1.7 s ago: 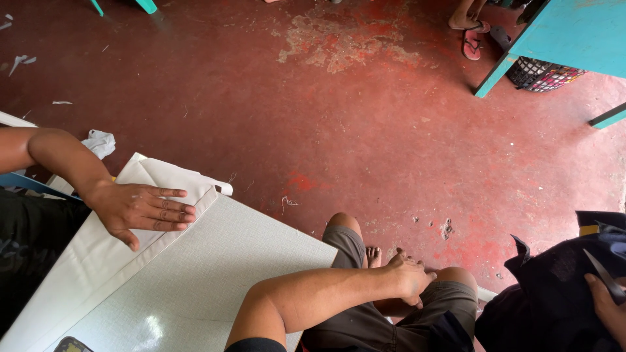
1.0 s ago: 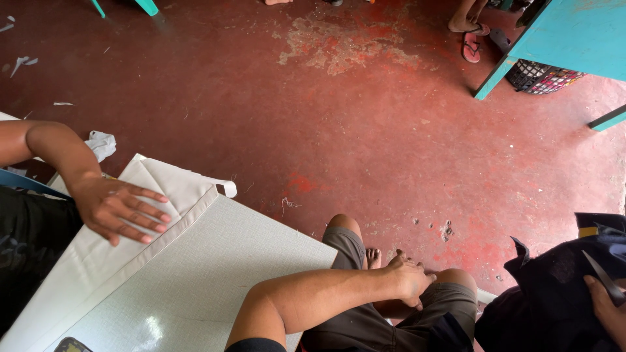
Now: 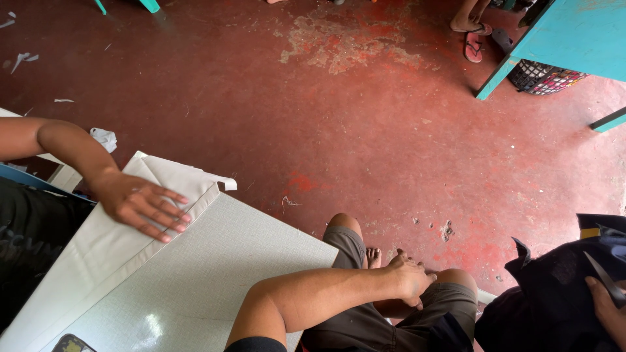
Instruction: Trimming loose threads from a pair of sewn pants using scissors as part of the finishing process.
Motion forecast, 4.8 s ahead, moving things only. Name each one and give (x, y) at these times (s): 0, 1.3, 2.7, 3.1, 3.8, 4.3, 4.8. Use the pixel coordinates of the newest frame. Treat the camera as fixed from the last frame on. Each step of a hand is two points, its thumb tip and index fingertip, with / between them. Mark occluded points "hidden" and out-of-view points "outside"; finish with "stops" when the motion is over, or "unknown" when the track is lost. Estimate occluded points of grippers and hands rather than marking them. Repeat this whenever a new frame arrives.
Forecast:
metal scissors: (609, 284) (608, 283) (600, 272) (601, 273) (598, 272) stops
left hand: (422, 314)/(434, 278) (421, 314)/(435, 278) (417, 298)/(432, 268) (416, 299)/(429, 269) (419, 297)/(434, 268) (423, 297)/(434, 265) (415, 296)/(435, 269)
right hand: (590, 274)/(603, 287) (589, 274)/(596, 285) (582, 268)/(612, 277) stops

